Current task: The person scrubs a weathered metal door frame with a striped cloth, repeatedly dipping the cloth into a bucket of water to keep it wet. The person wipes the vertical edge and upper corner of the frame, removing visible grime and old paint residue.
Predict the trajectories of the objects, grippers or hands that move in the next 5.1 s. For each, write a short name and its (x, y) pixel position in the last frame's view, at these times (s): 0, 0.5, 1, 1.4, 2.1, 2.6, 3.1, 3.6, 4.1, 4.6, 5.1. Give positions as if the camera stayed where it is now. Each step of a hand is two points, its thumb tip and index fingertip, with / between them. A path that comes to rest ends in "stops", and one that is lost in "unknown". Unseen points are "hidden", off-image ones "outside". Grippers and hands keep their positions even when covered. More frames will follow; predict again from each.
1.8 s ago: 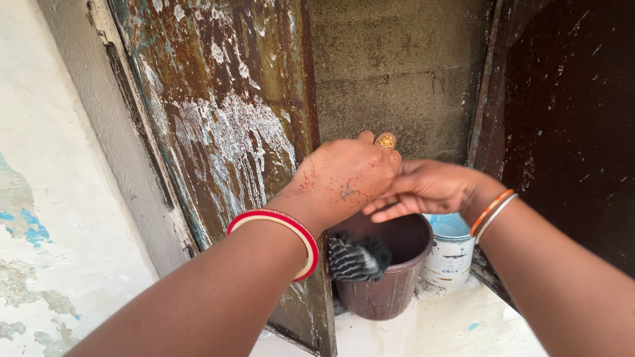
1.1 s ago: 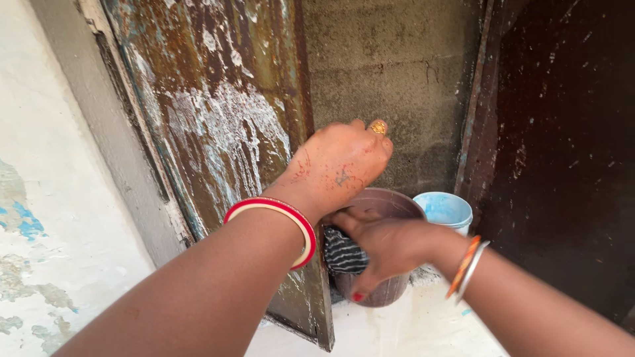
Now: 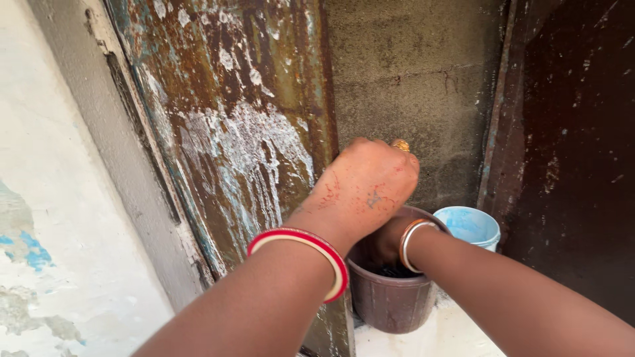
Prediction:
black and white striped cloth: (395, 270) (395, 272) (396, 273) (396, 275) (393, 270) (391, 266) (397, 272) (401, 272) (404, 271) (395, 270) (396, 253)
right hand: (376, 255)/(376, 248) (376, 269)/(375, 260) (376, 279)/(374, 267) (382, 275)/(383, 260) (387, 274)/(387, 262) (370, 269)/(372, 253) (380, 278)/(378, 260) (382, 277)/(377, 262) (381, 283)/(374, 270) (382, 281)/(373, 270) (386, 292)/(373, 282)

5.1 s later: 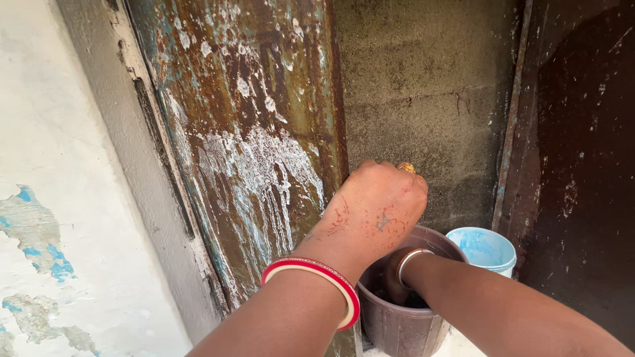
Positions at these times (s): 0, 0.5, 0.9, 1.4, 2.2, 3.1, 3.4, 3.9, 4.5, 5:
black and white striped cloth: (404, 276) (405, 259) (403, 291) (409, 293) (417, 131) (419, 115) (421, 127) (423, 156) (414, 157) (420, 192)
left hand: (399, 201)/(398, 205) (401, 209)/(399, 202) (396, 215)/(395, 210) (398, 205)/(395, 207) (418, 221)/(390, 141) (407, 156)/(367, 140) (401, 139)/(407, 142) (397, 129)/(401, 148) (376, 146)/(388, 175) (398, 167)/(395, 178)
right hand: (393, 316)/(379, 305) (392, 231)/(393, 224) (380, 274)/(385, 264) (376, 287)/(382, 284) (396, 85)/(399, 113) (421, 56)/(419, 82) (431, 87)/(423, 108) (436, 130)/(422, 137) (395, 139)/(408, 142) (401, 156)/(413, 158)

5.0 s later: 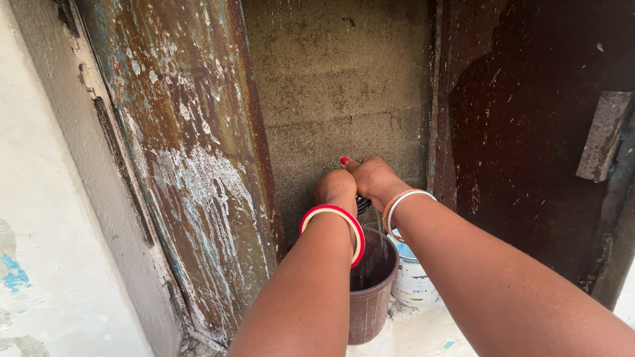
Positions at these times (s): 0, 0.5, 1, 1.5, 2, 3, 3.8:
black and white striped cloth: (360, 196) (356, 198) (369, 151) (361, 193) (355, 195) outside (199, 10)
left hand: (341, 175)/(341, 185) (327, 172)/(327, 194) (351, 120)/(335, 140) (331, 160)/(335, 184) (337, 164)/(333, 175) (257, 124)/(166, 42) (266, 126)/(189, 56)
right hand: (340, 165)/(354, 167) (345, 175)/(346, 189) (356, 125)/(354, 136) (341, 155)/(351, 165) (350, 172)/(346, 181) outside (200, 39)/(194, 3)

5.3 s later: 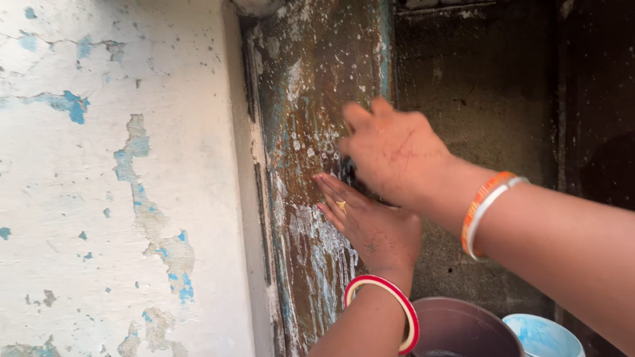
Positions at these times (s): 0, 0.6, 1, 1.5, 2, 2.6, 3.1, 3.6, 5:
black and white striped cloth: (351, 167) (366, 149) (386, 136) (376, 176) (347, 178) (354, 159) (368, 161) (360, 195) (347, 156)
left hand: (405, 200)/(325, 173) (412, 201)/(337, 177) (408, 202)/(332, 175) (415, 201)/(334, 174) (409, 195)/(340, 161) (413, 205)/(323, 178) (438, 205)/(354, 172) (384, 196)/(363, 181) (355, 149)/(327, 143)
right hand: (365, 166)/(350, 154) (379, 163)/(363, 139) (389, 148)/(380, 121) (376, 186)/(368, 166) (361, 180)/(355, 171) (364, 161)/(355, 146) (362, 168)/(355, 140) (376, 106)/(417, 57) (366, 119)/(396, 100)

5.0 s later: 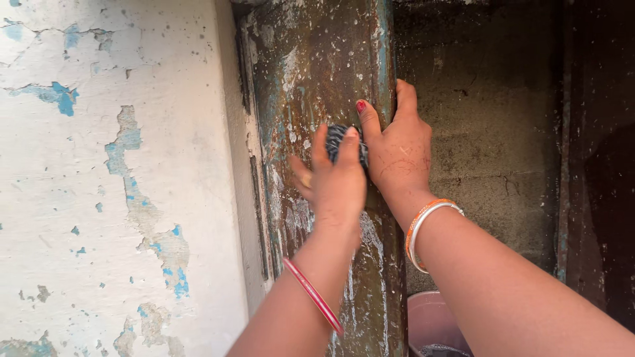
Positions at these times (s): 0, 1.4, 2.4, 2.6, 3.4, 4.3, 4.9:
black and white striped cloth: (343, 145) (327, 131) (336, 143) (339, 145) (332, 156) (337, 155) (338, 158)
left hand: (352, 138)/(322, 132) (339, 126)/(318, 109) (339, 138)/(318, 122) (350, 145)/(326, 125) (337, 152)/(323, 137) (354, 128)/(339, 139) (348, 145)/(320, 142)

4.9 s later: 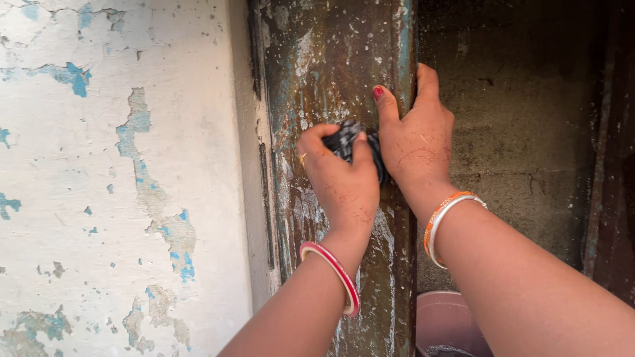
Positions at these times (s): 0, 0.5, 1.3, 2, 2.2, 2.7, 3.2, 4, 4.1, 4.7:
black and white striped cloth: (349, 147) (355, 155) (365, 161) (334, 133) (361, 135) (357, 138) (358, 150) (333, 144) (334, 142) (342, 148)
left hand: (361, 133)/(331, 129) (349, 143)/(323, 133) (376, 169)/(353, 142) (342, 118)/(329, 120) (370, 131)/(360, 121) (374, 133)/(353, 122) (373, 147)/(359, 140) (348, 135)/(334, 142) (345, 135)/(331, 140) (351, 139)/(337, 136)

